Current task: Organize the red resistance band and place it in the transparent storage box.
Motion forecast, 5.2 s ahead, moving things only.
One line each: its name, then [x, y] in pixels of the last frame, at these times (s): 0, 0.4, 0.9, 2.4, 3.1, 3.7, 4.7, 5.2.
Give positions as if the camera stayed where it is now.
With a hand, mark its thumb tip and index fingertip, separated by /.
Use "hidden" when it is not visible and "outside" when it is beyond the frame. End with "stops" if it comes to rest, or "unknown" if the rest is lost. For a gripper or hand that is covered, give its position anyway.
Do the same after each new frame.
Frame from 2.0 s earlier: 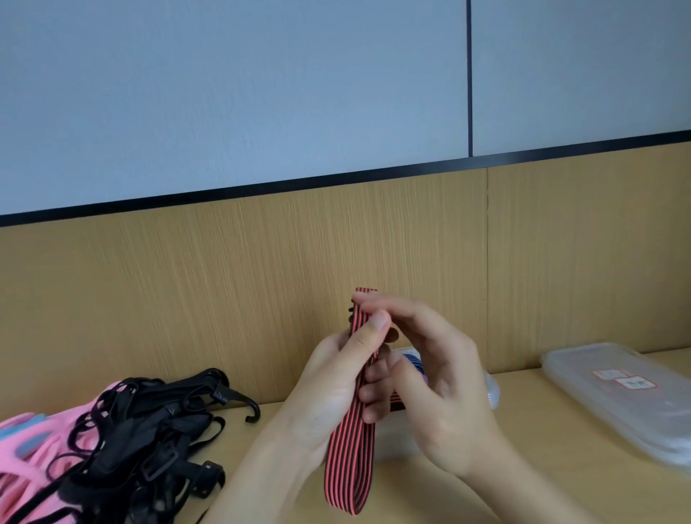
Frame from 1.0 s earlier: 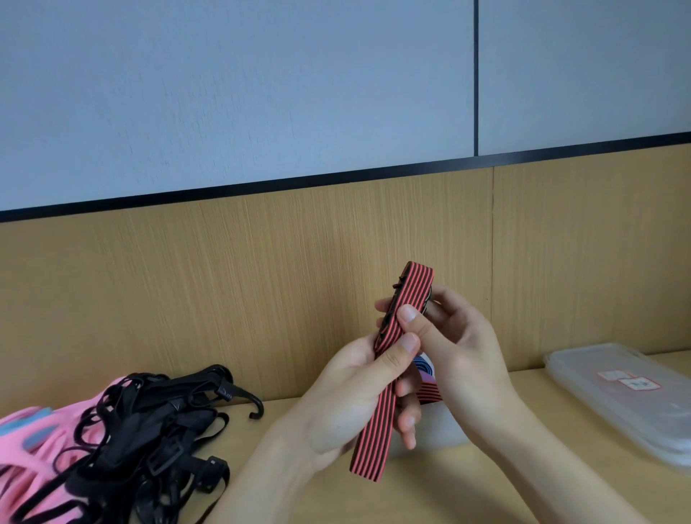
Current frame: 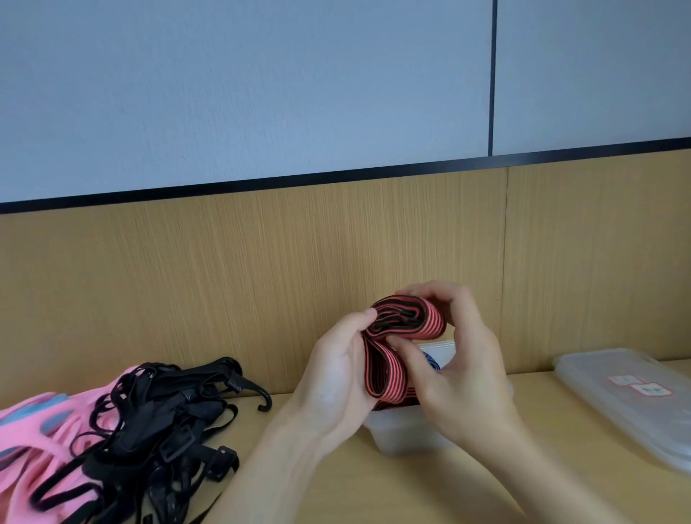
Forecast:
red and black striped band: [399, 333] [367, 335] [385, 315] [466, 346] [459, 371] [456, 376] [462, 372] [462, 372]
clear plastic lid with label: [634, 397] [634, 397] [634, 397] [634, 397] hidden hidden outside outside
left hand: [378, 315]/[419, 312] [327, 286]/[372, 297] [355, 308]/[383, 297] [409, 376]/[427, 360] [409, 380]/[424, 376] [405, 380]/[422, 380] [397, 382]/[416, 377] [397, 382]/[416, 376]
right hand: [392, 336]/[409, 299] [372, 363]/[382, 324] [390, 339]/[401, 294] [459, 371]/[469, 337] [465, 394]/[454, 361] [474, 385]/[451, 365] [583, 364]/[588, 375] [586, 367]/[591, 375]

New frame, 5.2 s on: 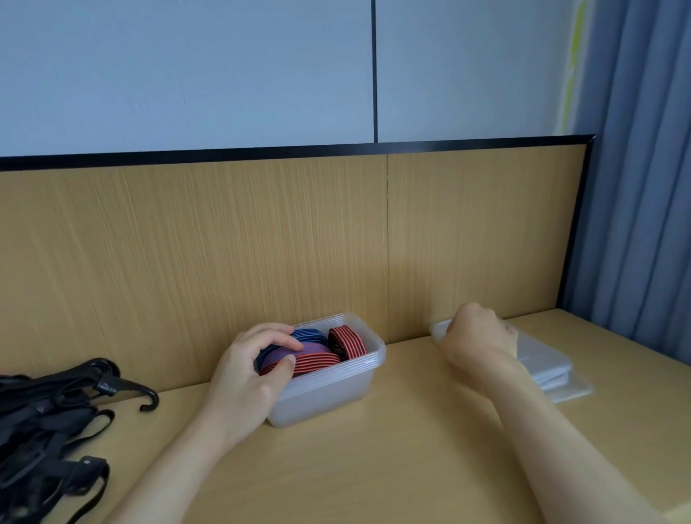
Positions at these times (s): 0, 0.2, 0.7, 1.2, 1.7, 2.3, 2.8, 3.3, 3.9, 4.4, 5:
clear plastic lid with label: [527, 350] [529, 349] [501, 346] [357, 323] [303, 341] [301, 345] [292, 349] [293, 348] stops
transparent storage box: [323, 374] [323, 374] [323, 374] [323, 374] [323, 374] [323, 374] [323, 374] [323, 374] [323, 374] [323, 374] [308, 379]
left hand: [287, 360]/[304, 352] [288, 360]/[305, 352] [290, 359]/[305, 353] [288, 361]/[293, 327] [257, 328]/[265, 309] [248, 336]/[254, 321] [246, 339]/[256, 331] [260, 337]/[277, 324] [303, 354]/[284, 314] [304, 361]/[282, 318] [306, 373]/[274, 316]
right hand: [452, 328]/[455, 334] [453, 328]/[461, 333] [433, 323]/[442, 325] [370, 326]/[368, 336] [316, 370]/[318, 375] [350, 326]/[343, 322] [344, 330]/[337, 317] [346, 330]/[337, 316] [347, 334]/[334, 322] [313, 353]/[321, 331] [304, 382]/[305, 323]

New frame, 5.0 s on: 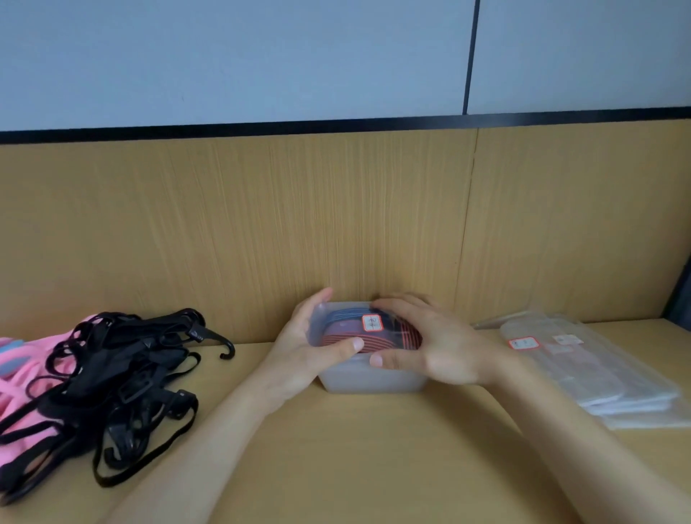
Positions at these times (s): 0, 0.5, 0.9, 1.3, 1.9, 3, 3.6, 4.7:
red and black striped band: [406, 334] [406, 334] [406, 334] [406, 334] [406, 334] [421, 329] [462, 304] hidden
clear plastic lid with label: [367, 328] [365, 332] [372, 337] [372, 344] [373, 344] [378, 319] [410, 277] outside
transparent storage box: [370, 359] [368, 366] [374, 368] [374, 374] [376, 373] [375, 341] [407, 290] outside
left hand: [369, 352]/[339, 291] [348, 338]/[340, 297] [328, 324]/[334, 299] [324, 327]/[339, 304] [319, 318]/[335, 301] [317, 304]/[353, 314] [333, 326]/[348, 313] [338, 327]/[349, 315]
right hand: [367, 361]/[369, 302] [364, 363]/[370, 308] [378, 371]/[380, 300] [374, 383]/[376, 321] [380, 387]/[386, 311] [387, 365]/[399, 293] [409, 324]/[440, 270] [686, 320]/outside

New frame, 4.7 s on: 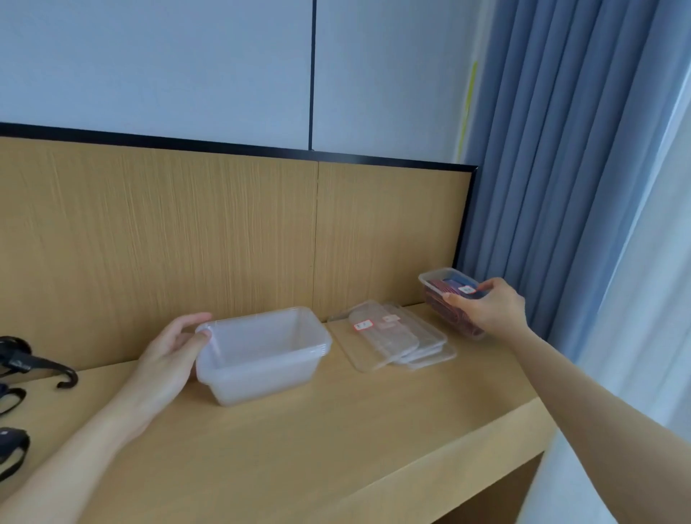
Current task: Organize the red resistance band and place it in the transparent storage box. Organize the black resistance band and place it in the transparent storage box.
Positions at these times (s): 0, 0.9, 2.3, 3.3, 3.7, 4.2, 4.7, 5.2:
clear plastic lid with label: [456, 285] [460, 303] stops
transparent storage box: [455, 305] [458, 318] stops
black resistance band with hook: [16, 359] [16, 359] [16, 359] outside [4, 334] [47, 317] [63, 264] [85, 254]
left hand: [206, 330]/[217, 317] [222, 336]/[232, 316] [44, 485]/[59, 428] outside outside outside outside outside
right hand: [446, 293]/[478, 292] [471, 295]/[497, 288] [130, 462]/[98, 443] [17, 372]/[28, 341] [77, 313]/[81, 335] [143, 283]/[130, 309] [195, 191]/[174, 203] [191, 163]/[165, 170]

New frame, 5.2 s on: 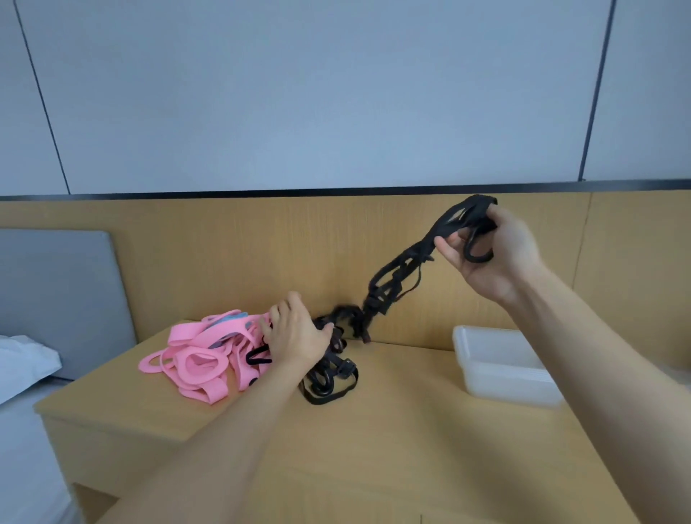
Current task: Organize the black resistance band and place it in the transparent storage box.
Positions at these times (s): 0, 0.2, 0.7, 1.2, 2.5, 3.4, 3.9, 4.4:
black resistance band with hook: [405, 267] [428, 282] [481, 310] [536, 326] [504, 354] [516, 371] [527, 408] [528, 405]
left hand: [332, 322]/[301, 304] [355, 334]/[349, 305] [383, 397]/[403, 372] [391, 341]/[387, 361] [436, 350]/[474, 316] [434, 371]/[441, 374] [411, 350]/[419, 333] [400, 331]/[410, 304]
right hand: [477, 208]/[460, 214] [487, 204]/[471, 212] [535, 219]/[532, 230] [637, 229]/[619, 236] [484, 290]/[494, 309] [503, 319]/[509, 340] [480, 345]/[494, 356] [487, 374]/[496, 377]

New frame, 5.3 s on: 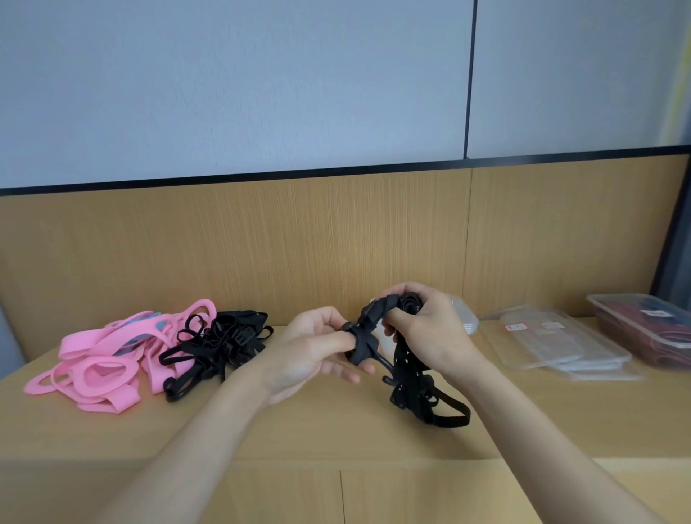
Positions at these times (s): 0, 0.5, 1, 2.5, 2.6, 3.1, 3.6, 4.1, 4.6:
black resistance band with hook: [405, 357] [391, 354] [375, 369] [383, 350] [378, 344] [349, 347] [364, 352] [365, 404] [366, 389]
left hand: [359, 339]/[355, 334] [326, 298]/[317, 293] [337, 289]/[351, 282] [360, 346]/[343, 348] [354, 337]/[336, 340] [319, 309]/[315, 307] [329, 316]/[344, 309] [348, 393]/[333, 387] [348, 388]/[329, 384]
right hand: [384, 312]/[379, 305] [364, 319]/[364, 308] [346, 353]/[353, 362] [392, 339]/[385, 333] [384, 337]/[380, 331] [349, 373]/[351, 370] [371, 372]/[376, 379] [375, 381]/[377, 363] [379, 373]/[367, 351]

